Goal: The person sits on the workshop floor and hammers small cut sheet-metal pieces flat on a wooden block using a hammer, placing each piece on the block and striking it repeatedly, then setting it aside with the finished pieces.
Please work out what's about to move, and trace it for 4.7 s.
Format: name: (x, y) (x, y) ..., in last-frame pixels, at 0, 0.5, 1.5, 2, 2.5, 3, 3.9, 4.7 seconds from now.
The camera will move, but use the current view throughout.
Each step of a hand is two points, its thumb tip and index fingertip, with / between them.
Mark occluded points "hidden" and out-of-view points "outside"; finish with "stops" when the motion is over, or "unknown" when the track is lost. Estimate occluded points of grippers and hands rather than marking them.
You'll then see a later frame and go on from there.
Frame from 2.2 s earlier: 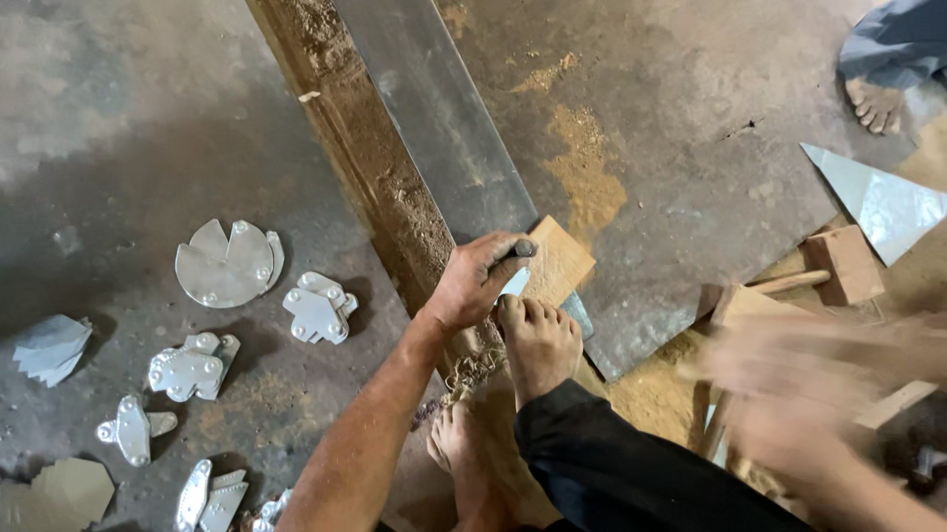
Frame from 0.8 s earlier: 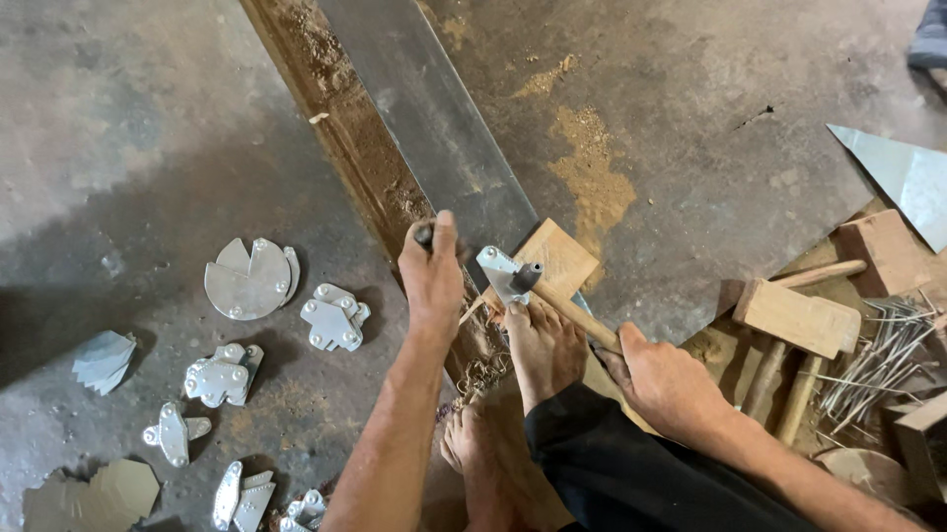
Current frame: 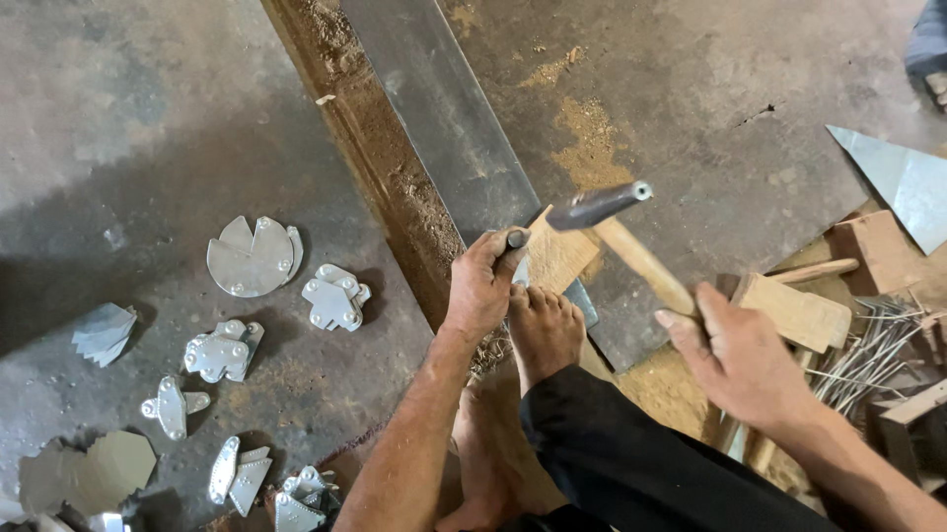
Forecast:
wooden-handled steel hammer: (639, 260) (595, 277) (731, 278) (710, 285) outside outside (746, 237) hidden
dark steel punch: (512, 241) (516, 249) (521, 249) (526, 252) (527, 252) (526, 255) (529, 258) (521, 252)
left hand: (521, 246)/(522, 232) (524, 252)/(524, 234) (521, 255)/(522, 239) (526, 259)/(528, 238) (532, 261)/(532, 245) (531, 261)/(532, 251) (534, 268)/(535, 251) (523, 266)/(526, 252)
right hand: (671, 325)/(684, 327) (645, 332)/(645, 320) (669, 341)/(676, 356) (675, 328)/(674, 336) (781, 372)/(762, 381) (836, 374)/(820, 403) (725, 342)/(716, 314) (522, 309)/(525, 285)

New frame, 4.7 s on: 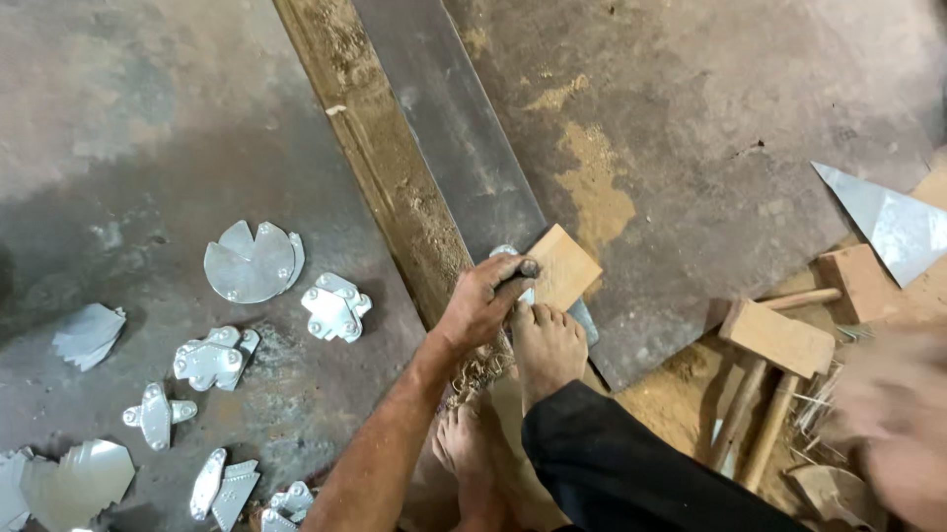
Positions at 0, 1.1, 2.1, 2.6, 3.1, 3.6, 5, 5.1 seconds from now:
dark steel punch: (525, 270) (473, 267) hidden hidden (328, 329) (460, 300) (478, 221) (500, 213)
small riveted sheet-metal piece: (518, 279) (507, 277) (298, 506) (298, 506) (298, 506) hidden hidden hidden
small riveted sheet-metal piece: (331, 310) (331, 310) (331, 310) (335, 309) (360, 320) (528, 282) (515, 274) (518, 275)
left hand: (527, 284)/(530, 270) (494, 272)/(483, 256) (205, 385)/(207, 357) (325, 319)/(302, 293) (368, 335)/(345, 330) (486, 305)/(487, 268) (499, 227)/(501, 218) (517, 226)/(519, 204)
right hand: (525, 326)/(529, 303) (572, 359)/(571, 354) (537, 374)/(535, 375) (533, 379)/(536, 386) (530, 349)/(529, 373) (549, 274)/(543, 275) (523, 246)/(528, 228) (521, 243)/(528, 227)

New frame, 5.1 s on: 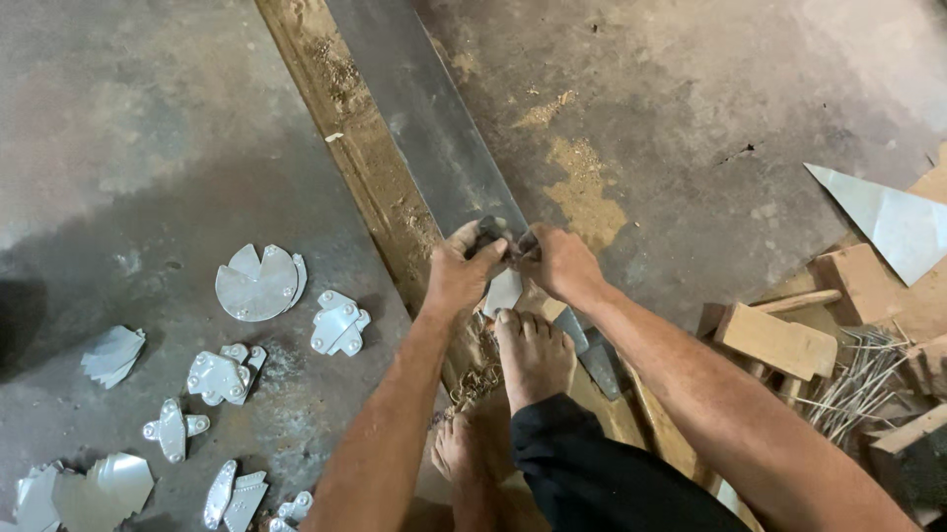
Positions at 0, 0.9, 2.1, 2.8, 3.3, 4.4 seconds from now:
wooden-handled steel hammer: (633, 384) (670, 330) (640, 263) (872, 343) (867, 367) (833, 375)
dark steel punch: (487, 231) (513, 252) (519, 257) (522, 268) (524, 271) (531, 281)
left hand: (504, 242)/(505, 222) (517, 265)/(519, 249) (522, 266)/(523, 253) (525, 280)/(528, 262) (525, 281)/(527, 262) (532, 291)/(534, 275)
right hand: (505, 259)/(513, 243) (667, 362)/(684, 361) (663, 321)/(670, 331) (758, 355)/(741, 348) (836, 364)/(776, 401) (731, 352)/(713, 351)

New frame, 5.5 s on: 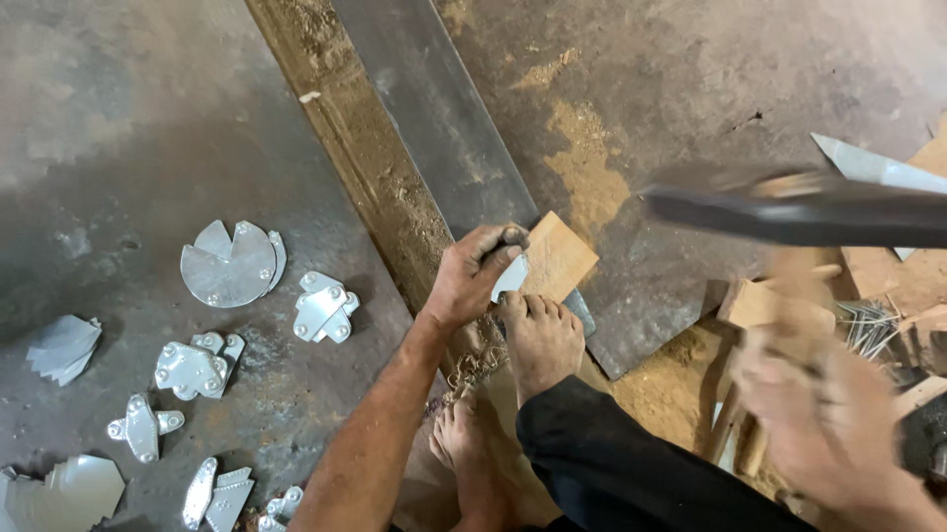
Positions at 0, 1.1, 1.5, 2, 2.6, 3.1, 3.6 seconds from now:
wooden-handled steel hammer: (799, 288) (590, 306) (566, 309) (579, 312) (935, 352) (926, 264) (848, 242)
dark steel punch: (512, 236) (463, 231) (431, 217) (499, 233) (519, 245) stops
left hand: (514, 250)/(520, 236) (490, 242)/(476, 234) (455, 210)/(450, 229) (511, 247)/(517, 234) (526, 253)/(526, 236) stops
right hand: (737, 366)/(727, 365) (613, 351)/(626, 348) (592, 348)/(615, 345) (607, 351)/(621, 358) (838, 374)/(784, 360) (749, 340)/(725, 338) (744, 337)/(728, 327)

